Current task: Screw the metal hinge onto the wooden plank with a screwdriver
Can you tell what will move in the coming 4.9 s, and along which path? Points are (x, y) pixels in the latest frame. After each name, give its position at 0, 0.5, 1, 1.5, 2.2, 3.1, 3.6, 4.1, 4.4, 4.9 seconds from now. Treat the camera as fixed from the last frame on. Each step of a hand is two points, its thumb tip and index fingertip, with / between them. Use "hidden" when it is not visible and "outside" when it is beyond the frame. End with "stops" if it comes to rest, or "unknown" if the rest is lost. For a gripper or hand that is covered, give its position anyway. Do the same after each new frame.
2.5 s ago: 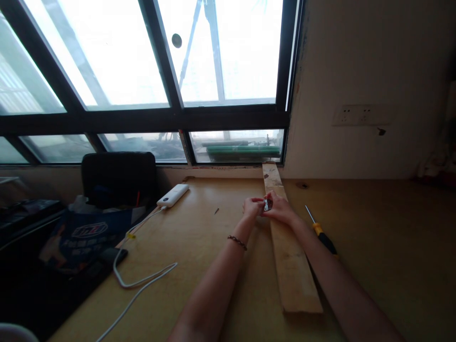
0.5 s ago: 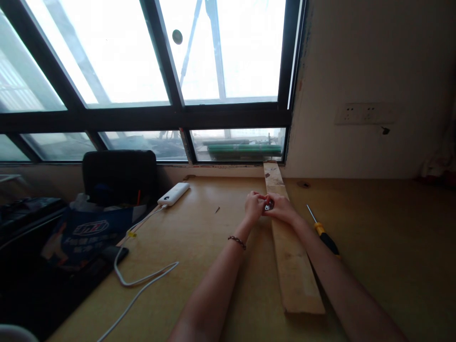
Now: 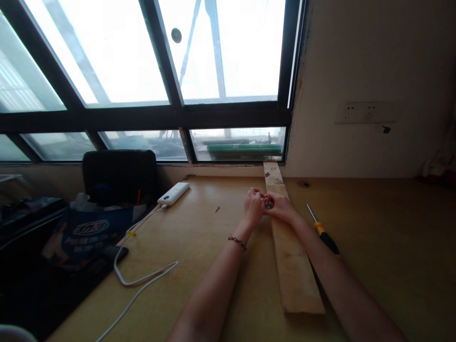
small dark screw: hidden hidden hidden hidden (263, 201) (221, 206) (218, 208) stops
left hand: (264, 199)/(263, 198) (265, 198)/(265, 198) (265, 198)/(265, 198) (266, 197)/(267, 196) (266, 199)/(265, 199) (221, 209)/(220, 209) (221, 210)/(219, 210) (220, 209)/(213, 208) (220, 209)/(217, 211) (238, 206)/(235, 207)

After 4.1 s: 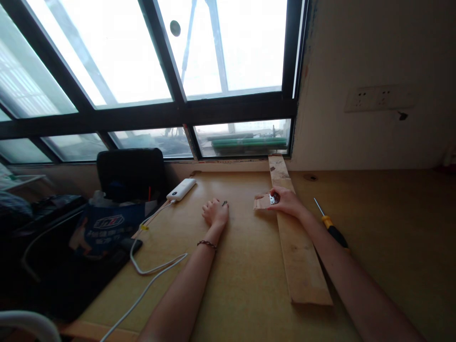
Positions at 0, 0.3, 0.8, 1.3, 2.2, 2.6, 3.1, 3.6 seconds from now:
yellow and black screwdriver: (328, 223) (328, 223) (328, 223) (328, 223) (328, 223) (328, 223) (330, 228) (329, 211)
small thin wood piece: (263, 202) (263, 202) (263, 202) (257, 195) (214, 204) stops
left hand: (226, 203)/(219, 203) (226, 204)/(223, 205) (244, 200)/(241, 201) (243, 194)/(247, 200) (207, 201)/(204, 204) (208, 199)/(204, 203) (235, 198)/(237, 202) (277, 193)/(279, 195)
right hand: (268, 209)/(272, 197) (268, 209)/(271, 198) (268, 208)/(271, 197) (268, 209)/(269, 189) (268, 208)/(269, 189) (267, 208)/(269, 187) (317, 211)/(323, 209) (330, 211)/(322, 207)

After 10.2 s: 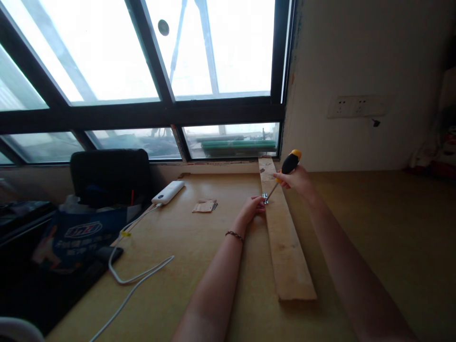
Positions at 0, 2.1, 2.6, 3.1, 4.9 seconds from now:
yellow and black screwdriver: (283, 174) (325, 215) stops
right hand: (272, 175)/(281, 171) (269, 195)/(282, 185) (266, 197)/(279, 184) (266, 197)/(278, 183) unknown

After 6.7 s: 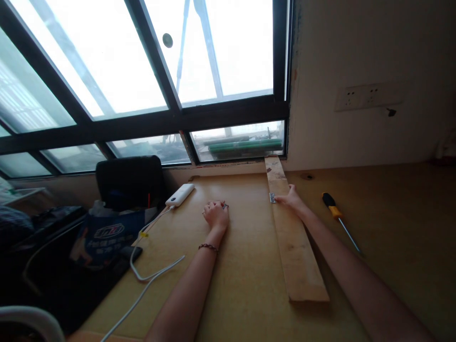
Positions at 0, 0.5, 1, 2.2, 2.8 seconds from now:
small metal hinge: (272, 198) (269, 197) (266, 196) (213, 205) (214, 205)

